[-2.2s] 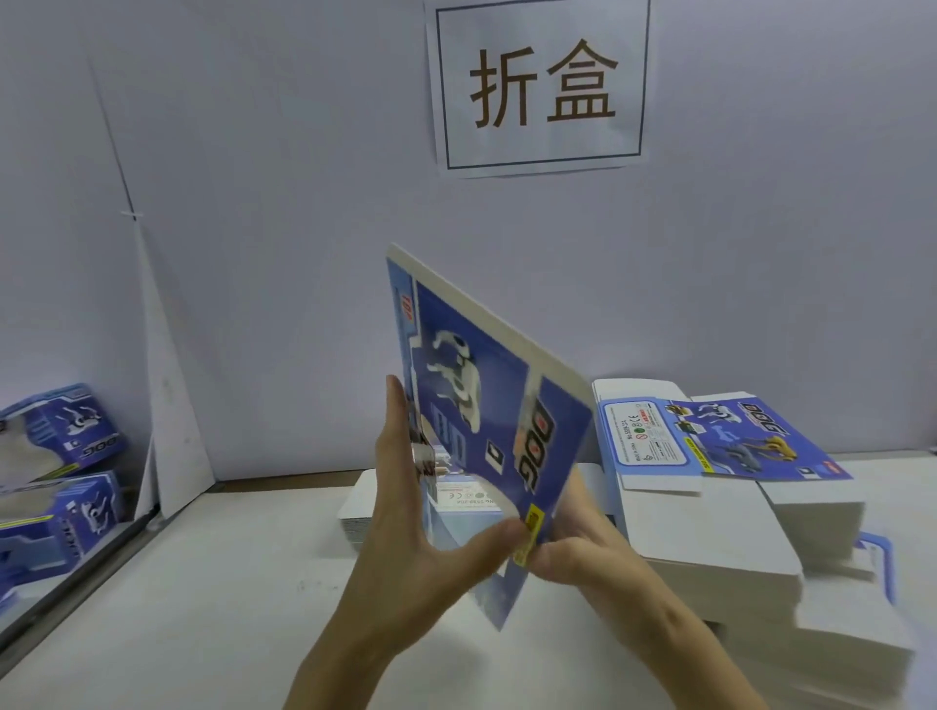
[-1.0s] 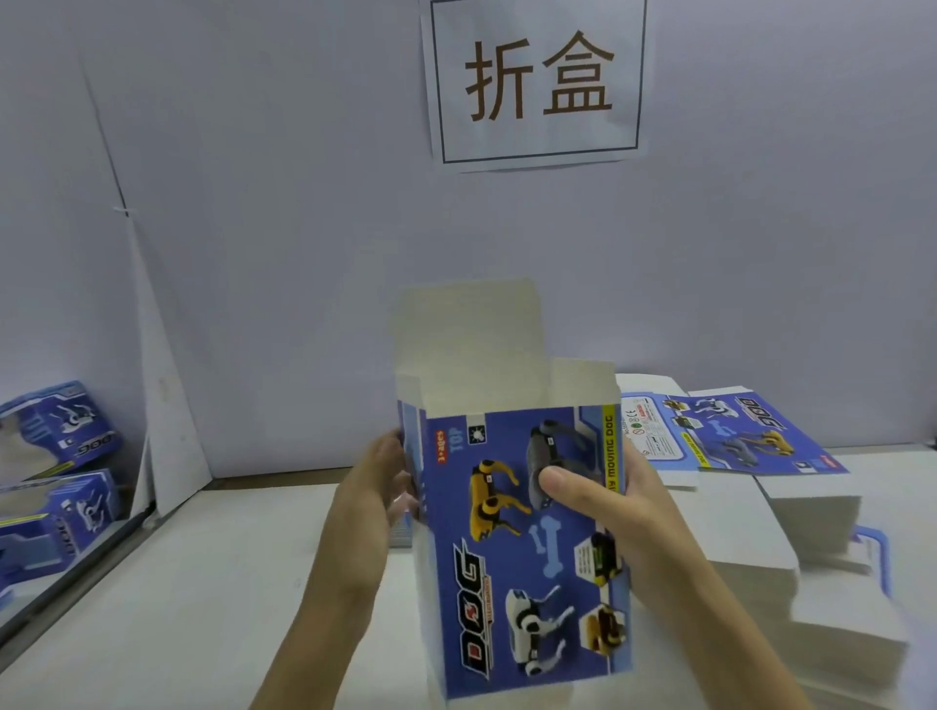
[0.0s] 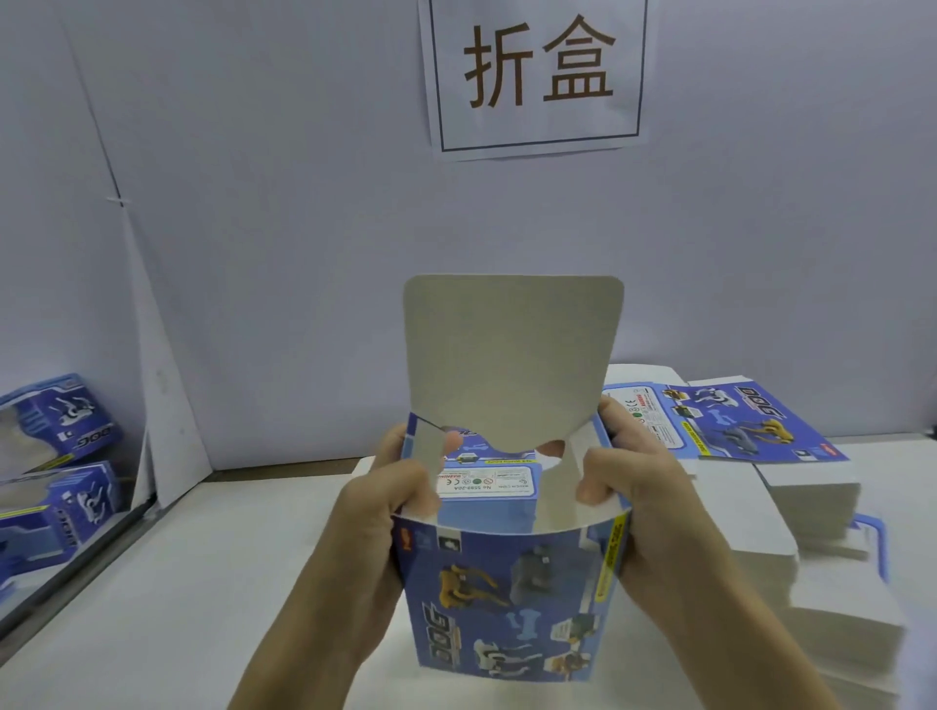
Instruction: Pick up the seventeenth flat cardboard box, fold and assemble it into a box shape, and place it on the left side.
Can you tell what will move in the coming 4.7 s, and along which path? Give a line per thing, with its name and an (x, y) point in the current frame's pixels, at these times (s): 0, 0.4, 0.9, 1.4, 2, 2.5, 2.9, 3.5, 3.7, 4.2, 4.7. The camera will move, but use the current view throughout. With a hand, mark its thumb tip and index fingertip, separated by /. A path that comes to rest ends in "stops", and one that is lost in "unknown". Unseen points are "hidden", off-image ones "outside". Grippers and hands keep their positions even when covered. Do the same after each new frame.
blue robot dog toy box: (509, 542) (512, 537) (487, 484) (481, 495) (470, 498) (472, 503) (469, 501) (465, 501) (466, 502) (507, 561) (513, 561)
left hand: (436, 506)/(479, 446) (430, 447)/(452, 408) (617, 568)/(458, 347) (571, 610)/(487, 375) (571, 597)/(499, 387) (576, 597)/(508, 411) (575, 600)/(506, 409) (580, 587)/(509, 404) (581, 587)/(504, 395) (493, 465)/(454, 377) (489, 464)/(448, 424)
right hand: (585, 514)/(531, 439) (569, 492)/(527, 401) (601, 403)/(594, 404) (652, 392)/(655, 342) (603, 449)/(540, 383) (546, 483)/(521, 380) (548, 483)/(519, 384) (546, 462)/(519, 383) (539, 440)/(508, 389) (583, 455)/(564, 411) (588, 432)/(581, 386)

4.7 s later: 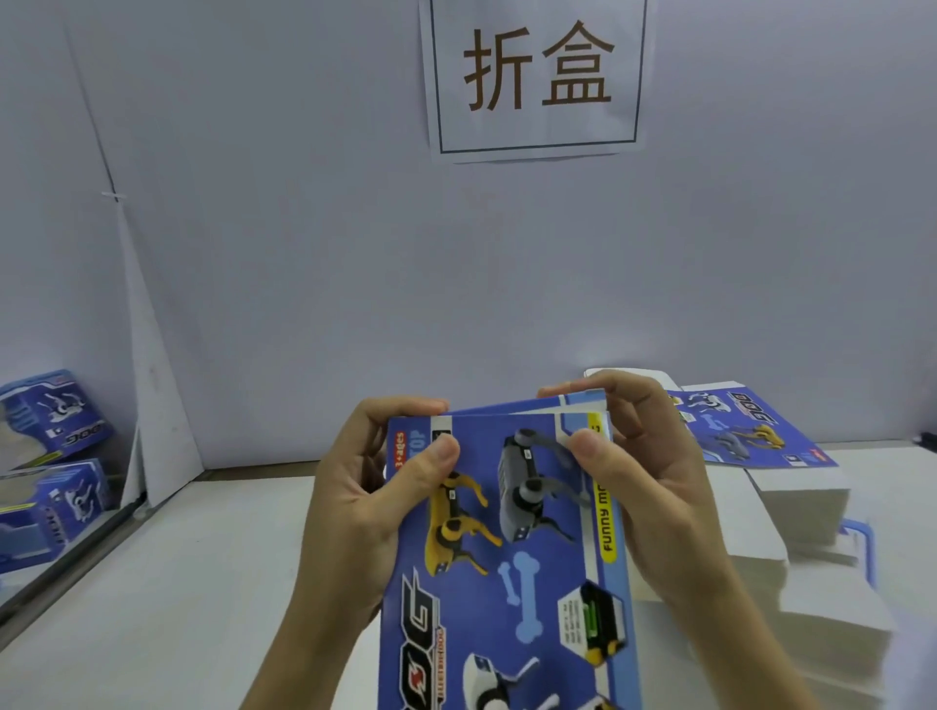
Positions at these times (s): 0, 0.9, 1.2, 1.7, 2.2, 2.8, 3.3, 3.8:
blue robot dog toy box: (505, 564) (511, 568) (515, 572) (490, 477) (476, 422) (493, 451) (500, 424) (506, 463)
left hand: (483, 466)/(442, 426) (481, 452)/(447, 423) (457, 459)/(447, 431) unknown
right hand: (582, 436)/(576, 389) (576, 428)/(565, 422) (577, 439)/(577, 440) (557, 453)/(555, 391) (544, 447)/(520, 436) (576, 421)/(541, 431) (610, 396)/(573, 394) (604, 439)/(568, 422)

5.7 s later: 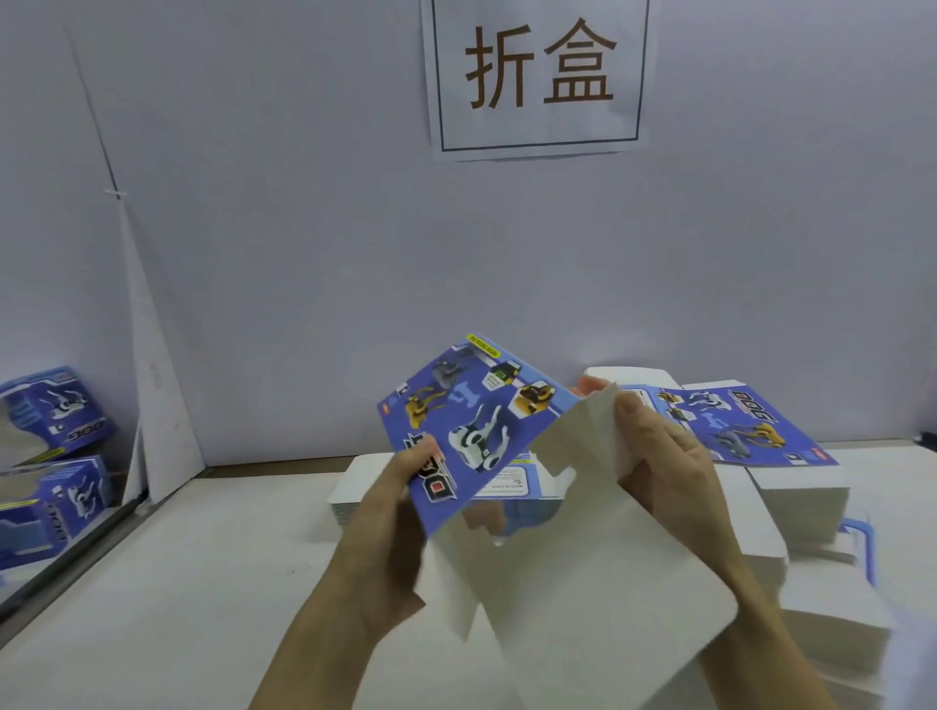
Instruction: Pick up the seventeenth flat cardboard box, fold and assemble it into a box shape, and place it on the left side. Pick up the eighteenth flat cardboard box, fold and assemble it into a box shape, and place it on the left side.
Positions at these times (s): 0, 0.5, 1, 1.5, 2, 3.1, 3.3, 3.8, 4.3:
blue robot dog toy box: (490, 454) (338, 386) (391, 379) (371, 392) (321, 363) outside stops
blue robot dog toy box: (501, 477) (501, 477) (501, 477) (501, 477) (501, 477) (501, 477) (450, 466) (432, 487) (475, 402)
left hand: (439, 442)/(478, 445) (339, 412)/(353, 379) (439, 427)/(356, 399) (393, 421)/(381, 397) (428, 434)/(340, 378) (461, 503)/(461, 459) (450, 505)/(462, 466) (387, 462)/(384, 450) (378, 414)/(351, 367)
right hand: (632, 394)/(580, 385) (545, 436)/(521, 436) (592, 438)/(566, 456) (581, 414)/(568, 405) (561, 452)/(540, 460) (516, 502)/(501, 510) (516, 509)/(507, 499) (543, 470)/(518, 452) (567, 416)/(568, 387)

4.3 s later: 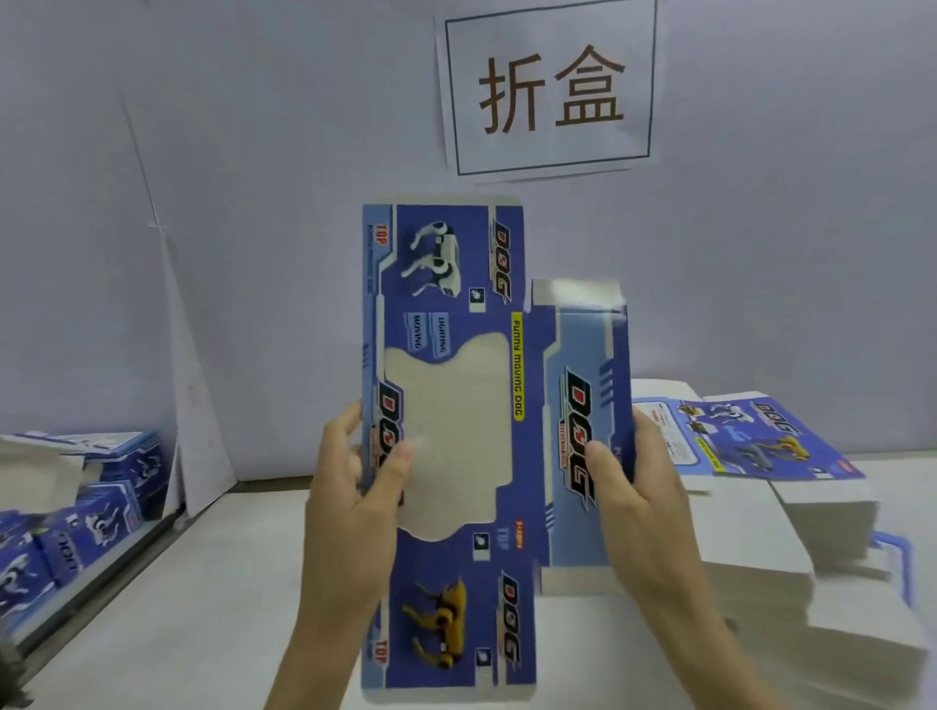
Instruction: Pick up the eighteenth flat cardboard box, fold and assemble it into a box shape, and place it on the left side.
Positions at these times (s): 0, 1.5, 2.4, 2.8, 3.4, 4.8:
blue robot dog toy box: (490, 439) (522, 484) (467, 459) (526, 485) (525, 496) (540, 505)
left hand: (402, 433)/(376, 389) (457, 484)/(432, 443) (544, 465)/(461, 387) (455, 464)/(462, 419) (470, 505)/(490, 423) (492, 460)/(428, 377)
right hand: (584, 433)/(584, 405) (602, 439)/(568, 444) (526, 451)/(481, 436) (595, 440)/(576, 418) (621, 428)/(582, 422) (610, 428)/(608, 443)

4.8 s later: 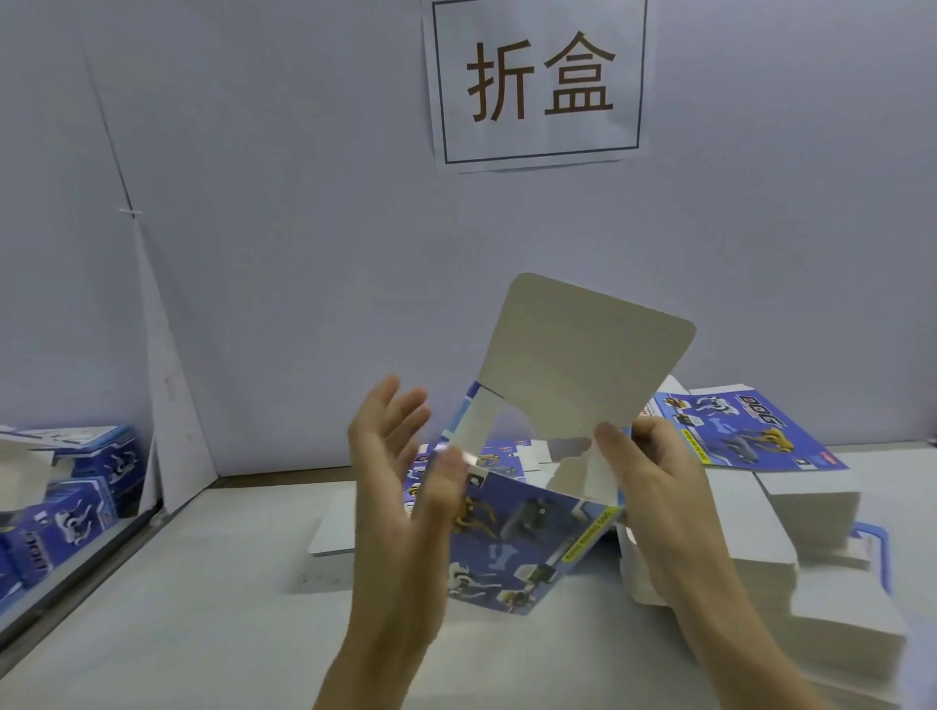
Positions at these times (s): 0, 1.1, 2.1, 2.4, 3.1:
blue robot dog toy box: (527, 498) (477, 499) (458, 514) (447, 510) (460, 522)
left hand: (478, 452)/(412, 367) (565, 571)/(490, 391) (558, 595)/(515, 422) (541, 600)/(512, 425) (564, 623)/(543, 432)
right hand: (599, 420)/(596, 434) (559, 468)/(530, 412) (624, 413)/(612, 405) (655, 402)/(626, 399) (670, 396)/(632, 380)

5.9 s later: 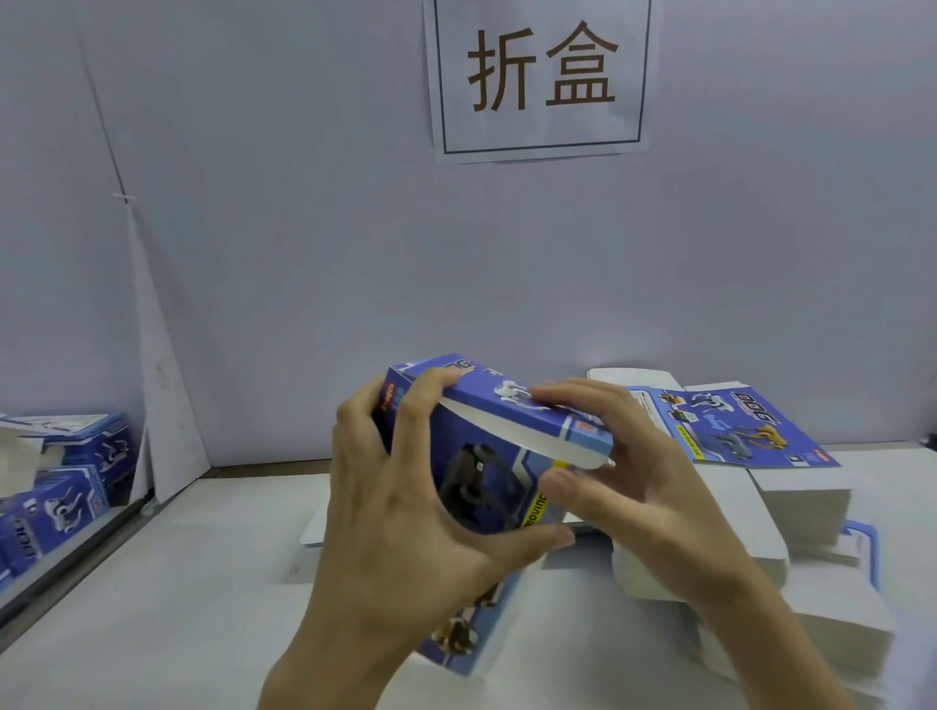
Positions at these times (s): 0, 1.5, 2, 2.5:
blue robot dog toy box: (476, 498) (523, 573) (509, 483) (500, 430)
left hand: (584, 546)/(469, 355) (483, 458)/(432, 449) unknown
right hand: (542, 482)/(523, 401) (575, 442)/(572, 438) (588, 461)/(560, 441) (531, 432)/(524, 417)

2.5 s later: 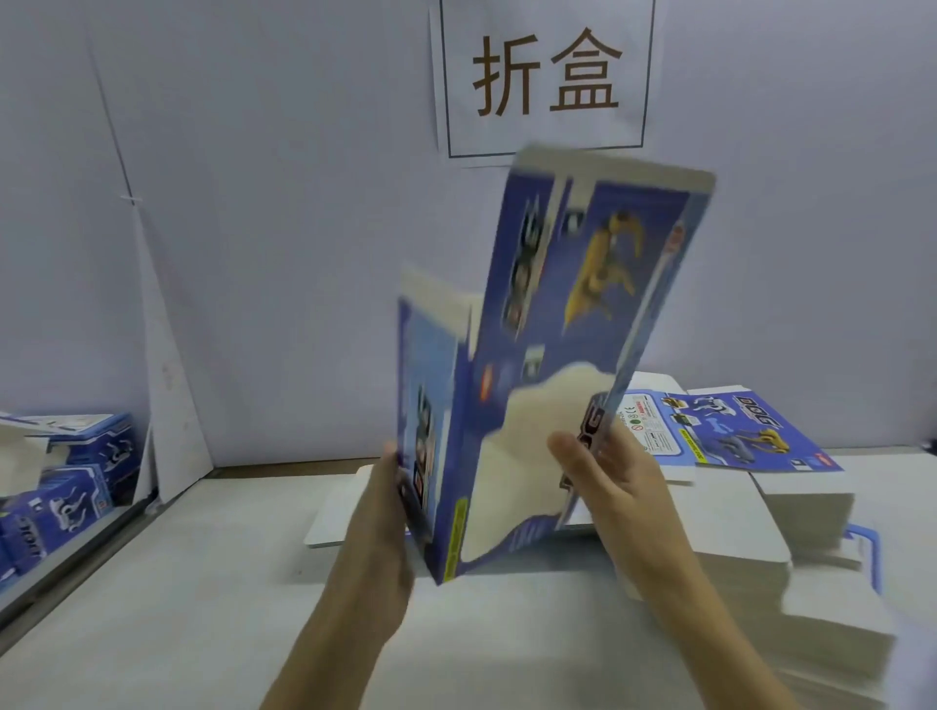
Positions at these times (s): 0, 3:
blue robot dog toy box: (505, 432) (546, 446)
left hand: (428, 439)/(463, 456) (418, 411)/(467, 418)
right hand: (537, 434)/(529, 419) (649, 416)/(633, 427)

